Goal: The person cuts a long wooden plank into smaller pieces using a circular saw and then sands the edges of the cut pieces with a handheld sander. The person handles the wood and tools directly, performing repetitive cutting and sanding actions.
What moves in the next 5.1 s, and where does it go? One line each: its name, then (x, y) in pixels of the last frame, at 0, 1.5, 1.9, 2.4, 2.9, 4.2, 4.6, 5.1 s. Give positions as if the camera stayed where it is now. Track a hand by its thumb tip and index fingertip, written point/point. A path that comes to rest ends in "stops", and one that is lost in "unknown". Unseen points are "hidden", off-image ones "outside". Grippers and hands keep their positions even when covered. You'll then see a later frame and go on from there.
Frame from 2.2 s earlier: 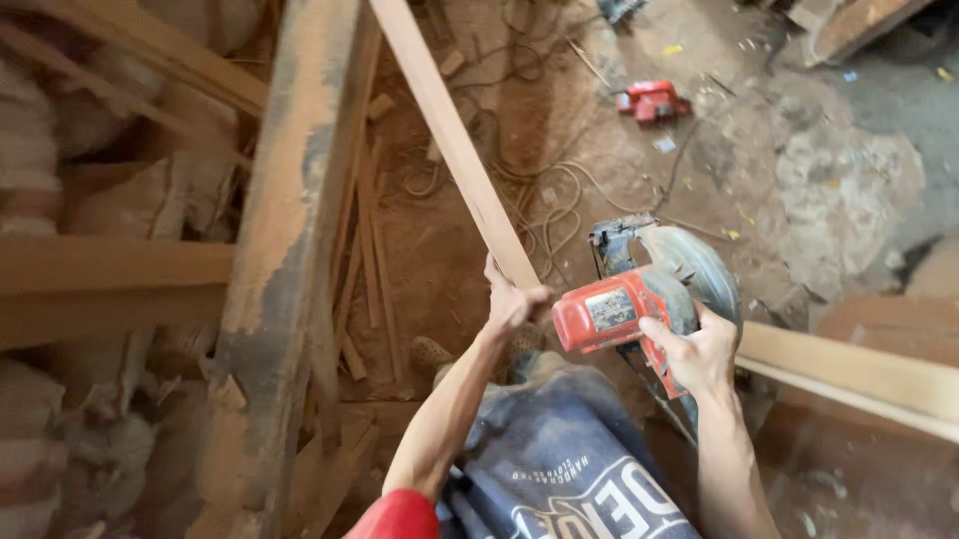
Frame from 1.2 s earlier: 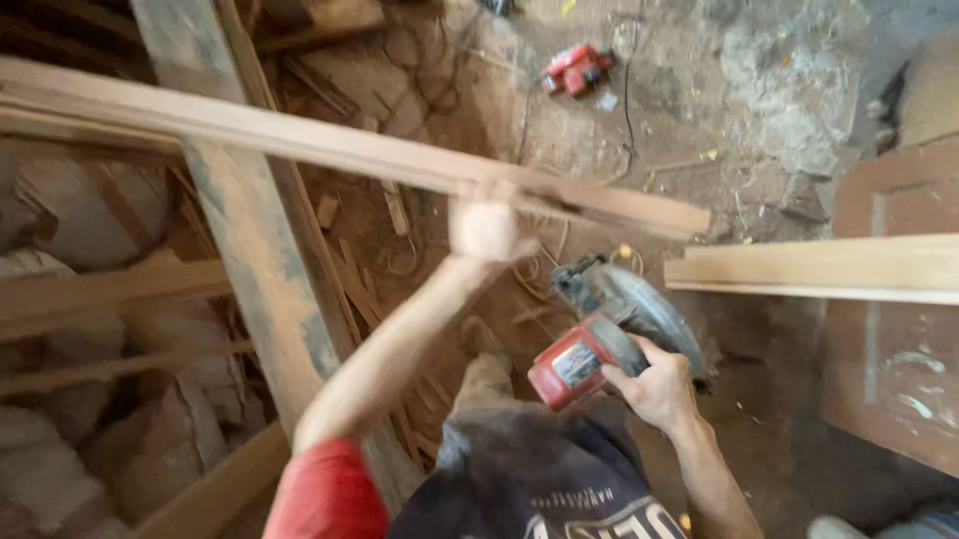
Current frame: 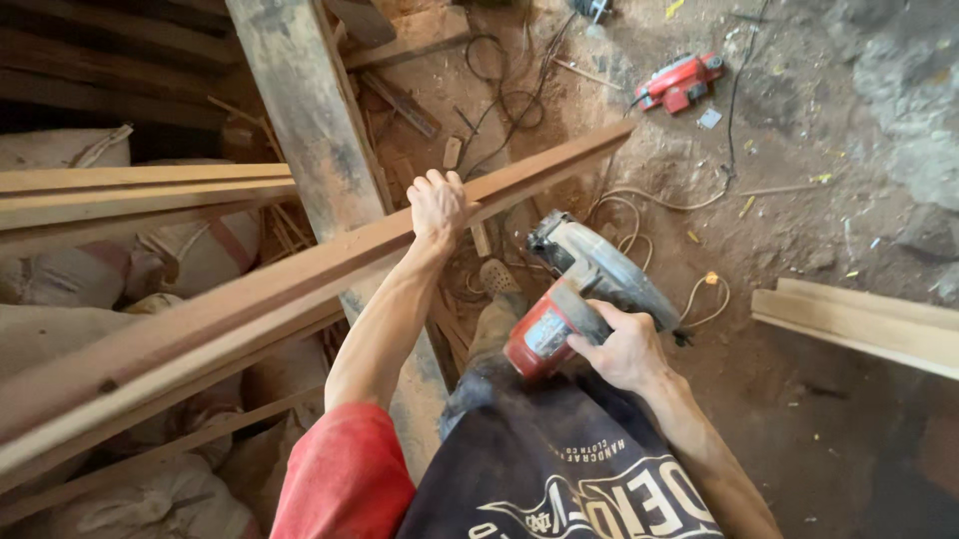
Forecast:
red circular saw: (587, 299) (496, 248) (548, 228) (538, 291) (546, 447) (507, 519) stops
long wooden plank with reddish edge: (322, 281) (362, 233) (384, 285) (404, 339) (394, 417) stops
left hand: (480, 208)/(446, 189) (443, 286)/(369, 270) (444, 292)/(374, 282) (442, 359)/(398, 385) (506, 525)/(504, 531) (464, 526)/(470, 508) (464, 526)/(472, 506) (462, 535)/(471, 511)
right hand: (572, 339)/(583, 302) (509, 284)/(506, 245) (573, 264)/(567, 230) (579, 318)/(557, 286) (610, 463)/(566, 442) (490, 497)/(504, 487) (504, 491)/(537, 489) (502, 504)/(537, 494)

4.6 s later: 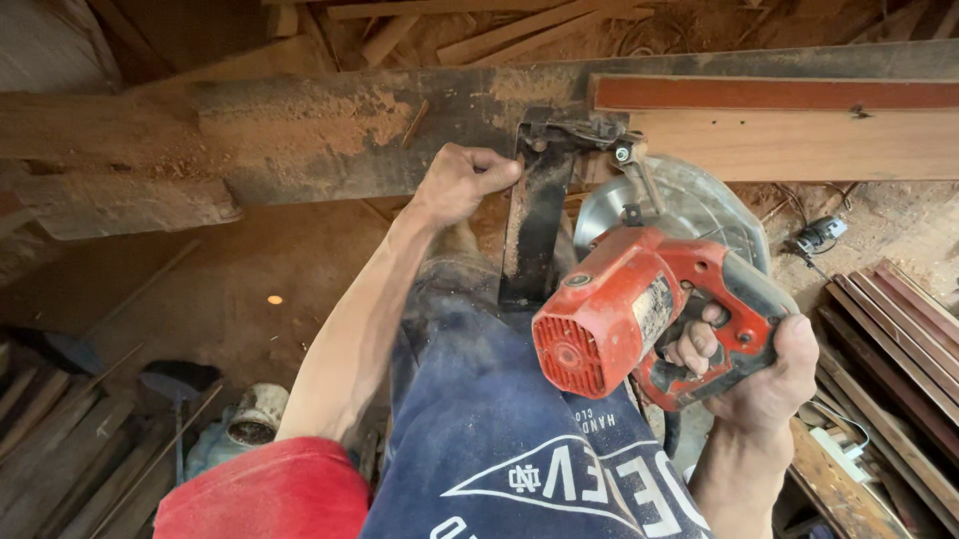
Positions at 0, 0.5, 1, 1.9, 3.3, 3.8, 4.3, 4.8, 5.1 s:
red circular saw: (652, 277) (648, 276) (646, 275) (646, 274) (649, 256) (650, 252) (651, 243) stops
left hand: (514, 172)/(509, 174) (515, 171)/(506, 175) (512, 172)/(506, 174) (510, 169)/(502, 177) (505, 166)/(503, 186) (504, 174)/(502, 192) (501, 173)/(501, 189) (501, 181)/(501, 192) (500, 185)/(501, 198)
right hand: (808, 319)/(716, 325) (804, 320)/(712, 326) (808, 317)/(716, 325) (815, 317)/(719, 319) (817, 300)/(723, 290) (816, 303)/(728, 289) (825, 294)/(732, 293) (824, 292)/(734, 284) (779, 296)/(733, 283)

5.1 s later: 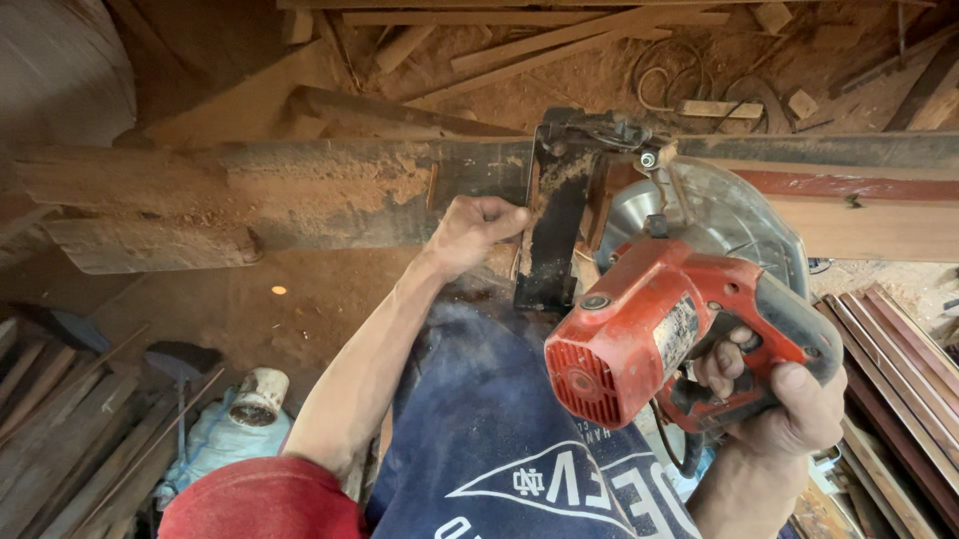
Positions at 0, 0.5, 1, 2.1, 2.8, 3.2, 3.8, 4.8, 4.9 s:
red circular saw: (674, 295) (678, 293) (668, 298) (651, 309) (722, 383) (755, 397) (709, 402) (698, 339) (708, 334)
long wooden plank with reddish edge: (839, 214) (839, 214) (839, 214) (839, 214) (917, 192) outside (880, 218) outside outside
left hand: (525, 216)/(523, 225) (527, 216)/(524, 227) (526, 220)/(524, 229) (492, 203)/(512, 219) (475, 135)/(530, 100) (457, 149)/(509, 112) (467, 174)/(479, 73) (483, 152)/(560, 56) (495, 133)/(560, 60)
right hand: (794, 378)/(748, 351) (858, 368)/(754, 328) (825, 382)/(735, 350) (716, 402)/(732, 359) (687, 425)/(711, 397) (725, 431)/(753, 390) (676, 435)/(691, 405) (662, 373)/(685, 339) (669, 369)/(696, 336)

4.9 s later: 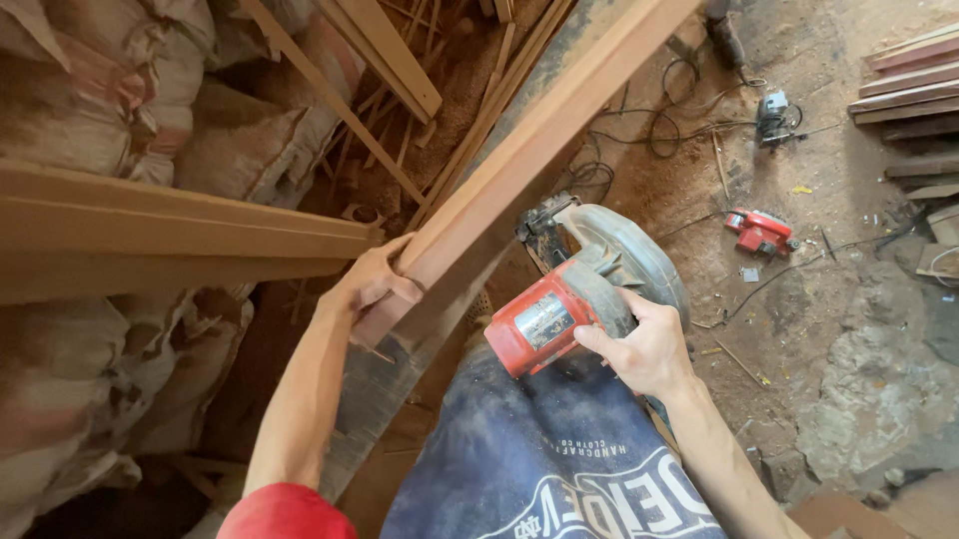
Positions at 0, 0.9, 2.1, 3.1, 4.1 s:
red circular saw: (587, 292) (591, 285) (515, 362) (555, 331) (541, 326)
long wooden plank with reddish edge: (524, 157) (481, 151) (470, 236) stops
left hand: (410, 302)/(416, 236) (427, 319)/(361, 255) (431, 347)/(448, 341) (442, 322)/(452, 323) (429, 318)/(445, 328)
right hand: (579, 332)/(592, 296) (597, 322)/(601, 293) (558, 359)/(541, 328) (649, 287)/(617, 323) (625, 282)/(603, 310)

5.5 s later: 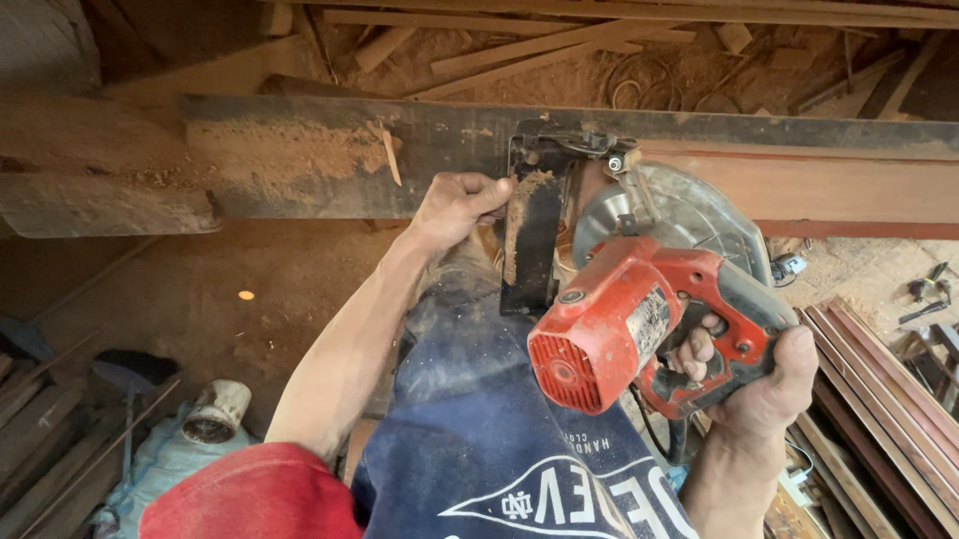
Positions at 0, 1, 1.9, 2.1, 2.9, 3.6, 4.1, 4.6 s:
red circular saw: (647, 289) (649, 287) (655, 278) (655, 274) (659, 277) (656, 269) (653, 241) (637, 263)
left hand: (511, 185)/(503, 209) (510, 188)/(506, 211) (513, 188)/(509, 210) (510, 187)/(509, 208) (515, 190)/(512, 210) (512, 192)/(510, 213) (498, 183)/(511, 198) (495, 201)/(505, 218)
right hand: (812, 333)/(710, 333) (810, 332)/(710, 328) (804, 333)/(719, 296) (810, 328)/(716, 305) (803, 332)/(721, 300) (779, 331)/(728, 298) (715, 293)/(729, 250) (694, 332)/(703, 310)

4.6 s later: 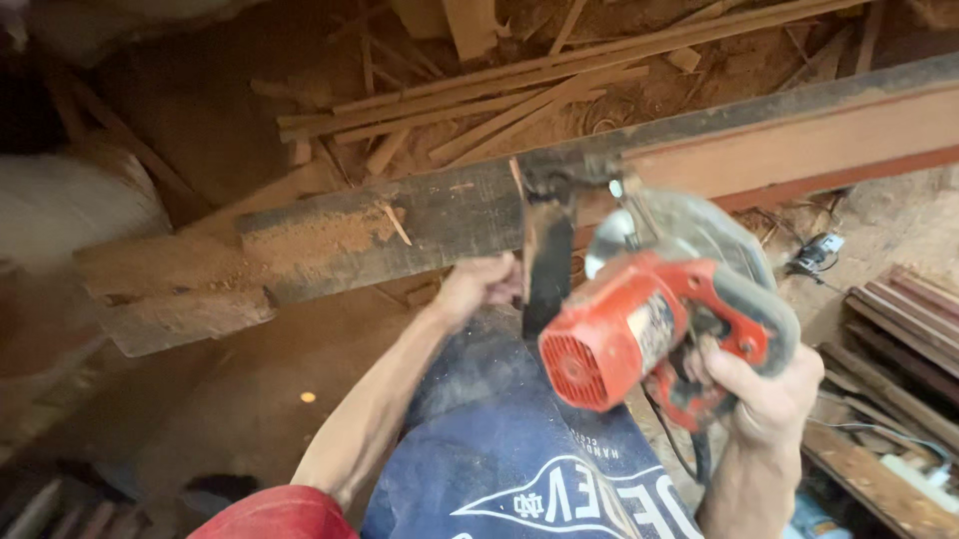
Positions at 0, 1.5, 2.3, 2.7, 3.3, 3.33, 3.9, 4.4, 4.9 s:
red circular saw: (652, 292) (582, 400) (660, 356) (660, 356) (660, 356) (660, 356) (660, 356) (660, 356) hidden
long wooden plank with reddish edge: (779, 153) (779, 153) (779, 153) outside outside outside outside outside outside
left hand: (506, 259)/(520, 272) (561, 380)/(551, 381) (640, 372)/(630, 365) (784, 210)/(849, 131) (741, 189)/(752, 108) (751, 185)/(750, 114) (751, 200)/(759, 155) (799, 177)/(813, 134) (858, 279)/(879, 262)
right hand: (711, 351)/(717, 328) (556, 387)/(564, 385) (601, 350)/(599, 350) (774, 227)/(781, 228) (838, 121)/(882, 140) (838, 120)/(885, 139) (840, 131)/(894, 174) (900, 114)/(932, 158) (821, 302)/(803, 304)

